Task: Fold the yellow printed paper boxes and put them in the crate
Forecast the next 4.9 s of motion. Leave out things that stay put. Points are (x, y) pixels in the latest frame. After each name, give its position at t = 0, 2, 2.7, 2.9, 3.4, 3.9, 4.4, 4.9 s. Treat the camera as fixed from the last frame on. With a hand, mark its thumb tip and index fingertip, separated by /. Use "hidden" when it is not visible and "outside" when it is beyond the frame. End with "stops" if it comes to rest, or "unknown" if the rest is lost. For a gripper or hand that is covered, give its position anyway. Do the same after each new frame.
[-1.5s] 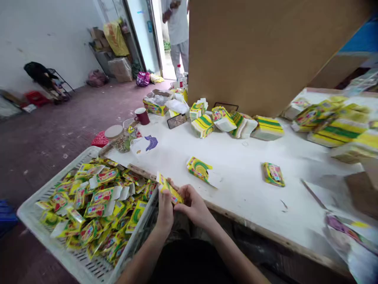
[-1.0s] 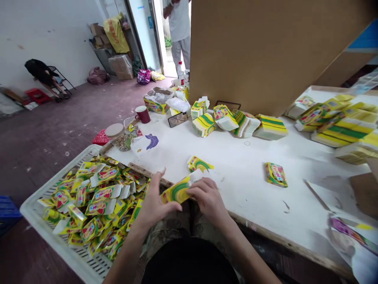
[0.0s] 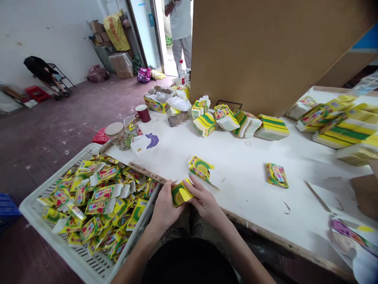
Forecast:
yellow printed paper box: (181, 193) (130, 190) stops
yellow printed paper box: (201, 169) (178, 187) (186, 193) (190, 189) (188, 198) (185, 198) (132, 190) hidden
yellow printed paper box: hidden (202, 168) (202, 168) (202, 168) (202, 168) (202, 168) (201, 169) (186, 184)
left hand: (182, 200)/(175, 183) (169, 186)/(174, 179) (190, 205)/(184, 185) (194, 205)/(181, 180) (191, 206)/(187, 186) (183, 209)/(180, 182) (130, 194)/(141, 184) (173, 191)/(176, 183)
right hand: (189, 197)/(182, 182) (183, 196)/(189, 191) (195, 192)/(193, 181) (200, 186)/(196, 175) (189, 196)/(186, 177) (193, 207)/(185, 199) (204, 179)/(207, 172) (192, 195)/(198, 192)

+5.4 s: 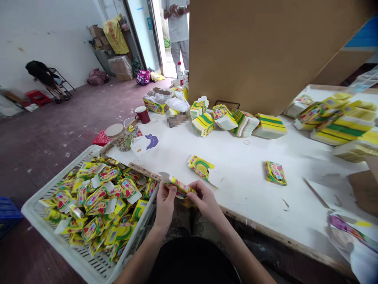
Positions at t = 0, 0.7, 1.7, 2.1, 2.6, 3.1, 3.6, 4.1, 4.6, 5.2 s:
yellow printed paper box: (179, 186) (182, 193) (182, 194) (166, 185) (118, 211) stops
yellow printed paper box: (201, 167) (201, 167) (201, 167) (201, 167) (200, 167) (175, 189) (183, 184) (193, 198) (185, 192) (185, 191)
right hand: (184, 195)/(187, 192) (193, 190)/(198, 172) (190, 199)/(182, 191) (192, 185)/(195, 171) (202, 180)/(206, 178) (178, 203)/(183, 195) (195, 187)/(191, 189) (194, 187)/(187, 179) (190, 195)/(181, 184) (190, 198)/(186, 184)

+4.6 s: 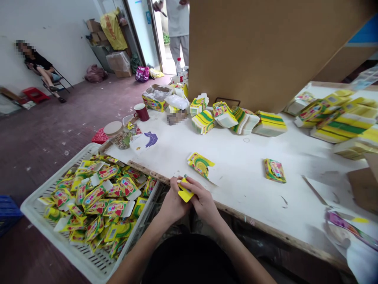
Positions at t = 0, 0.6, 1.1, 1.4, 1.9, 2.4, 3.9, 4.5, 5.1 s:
yellow printed paper box: (185, 190) (185, 189) (185, 189) (146, 179) hidden hidden hidden hidden hidden
yellow printed paper box: (200, 165) (200, 165) (200, 165) (200, 165) (198, 167) (170, 185) (183, 189) (183, 187) (127, 180)
left hand: (188, 198)/(184, 181) (183, 198)/(176, 179) (184, 199)/(176, 181) (150, 191)/(148, 180) (165, 187)/(170, 179) (159, 183)/(169, 178) (185, 198)/(184, 182) (182, 199)/(179, 183) (134, 188)/(148, 181)
right hand: (190, 193)/(181, 182) (190, 196)/(186, 182) (190, 198)/(187, 183) (197, 180)/(200, 172) (198, 182)/(203, 179) (179, 195)/(182, 190) (186, 199)/(181, 179) (192, 192)/(184, 186) (201, 177)/(205, 168)

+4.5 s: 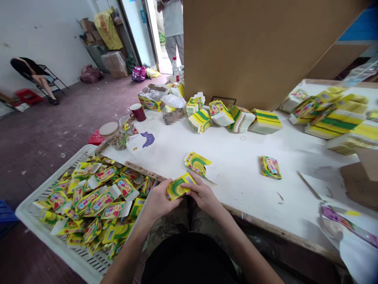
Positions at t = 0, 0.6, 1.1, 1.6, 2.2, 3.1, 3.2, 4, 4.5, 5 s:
yellow printed paper box: (180, 186) (123, 181) hidden hidden hidden hidden hidden hidden hidden hidden
yellow printed paper box: (197, 163) (198, 164) (190, 169) (172, 183) (180, 190) (180, 190) (179, 191) (143, 184) stops
yellow printed paper box: hidden hidden hidden (198, 163) (198, 163) (198, 163) (198, 163) (198, 164) (168, 189) (170, 185)
left hand: (180, 198)/(176, 182) (131, 189)/(145, 181) (171, 186)/(172, 178) unknown
right hand: (190, 191)/(182, 186) (199, 175)/(203, 167) (194, 184)/(199, 177) (178, 195)/(184, 189) (188, 189)/(188, 176) (187, 192)/(179, 181) (186, 196)/(178, 188) (202, 176)/(204, 172) (179, 202)/(187, 199) (178, 194)/(179, 189)

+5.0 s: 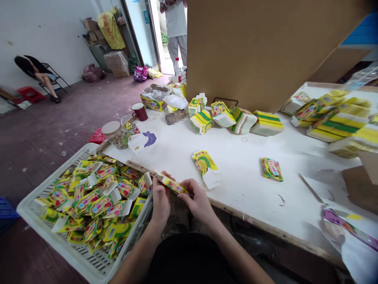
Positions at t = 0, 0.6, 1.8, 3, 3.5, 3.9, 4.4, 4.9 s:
yellow printed paper box: (172, 185) (182, 188) (183, 190) hidden hidden hidden hidden hidden
yellow printed paper box: (205, 165) (205, 165) (205, 165) (166, 185) (173, 184) (173, 182) (183, 174) (186, 189)
left hand: (160, 183)/(166, 176) (187, 199)/(182, 182) (184, 201)/(178, 177) (158, 179)/(170, 176) (180, 188)/(171, 176) (169, 179)/(172, 180) (163, 177)/(156, 165) (190, 200)/(179, 179)
right hand: (179, 194)/(180, 188) (186, 193)/(181, 183) (188, 196)/(182, 191) (175, 207)/(180, 198) (180, 196)/(184, 188) (183, 188)/(188, 194) (195, 179)/(191, 177) (188, 184)/(188, 169)

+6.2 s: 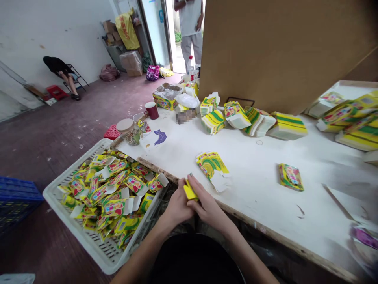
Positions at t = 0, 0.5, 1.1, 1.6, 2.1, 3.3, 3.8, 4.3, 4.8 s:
yellow printed paper box: (211, 166) (211, 166) (211, 166) (210, 166) (185, 181) (193, 191) (190, 189) (193, 193) hidden
left hand: (196, 203)/(196, 187) (190, 202)/(185, 181) (193, 200)/(187, 181) (143, 179)/(154, 177) (180, 180)/(184, 173) (199, 201)/(189, 178) (195, 198)/(189, 180) (192, 204)/(189, 182) (136, 179)/(151, 175)
right hand: (189, 200)/(187, 176) (197, 193)/(189, 192) (194, 191)/(191, 175) (209, 179)/(211, 174) (194, 195)/(197, 189) (200, 186)/(198, 172) (198, 193)/(186, 182) (197, 203)/(193, 195) (210, 177)/(215, 173)

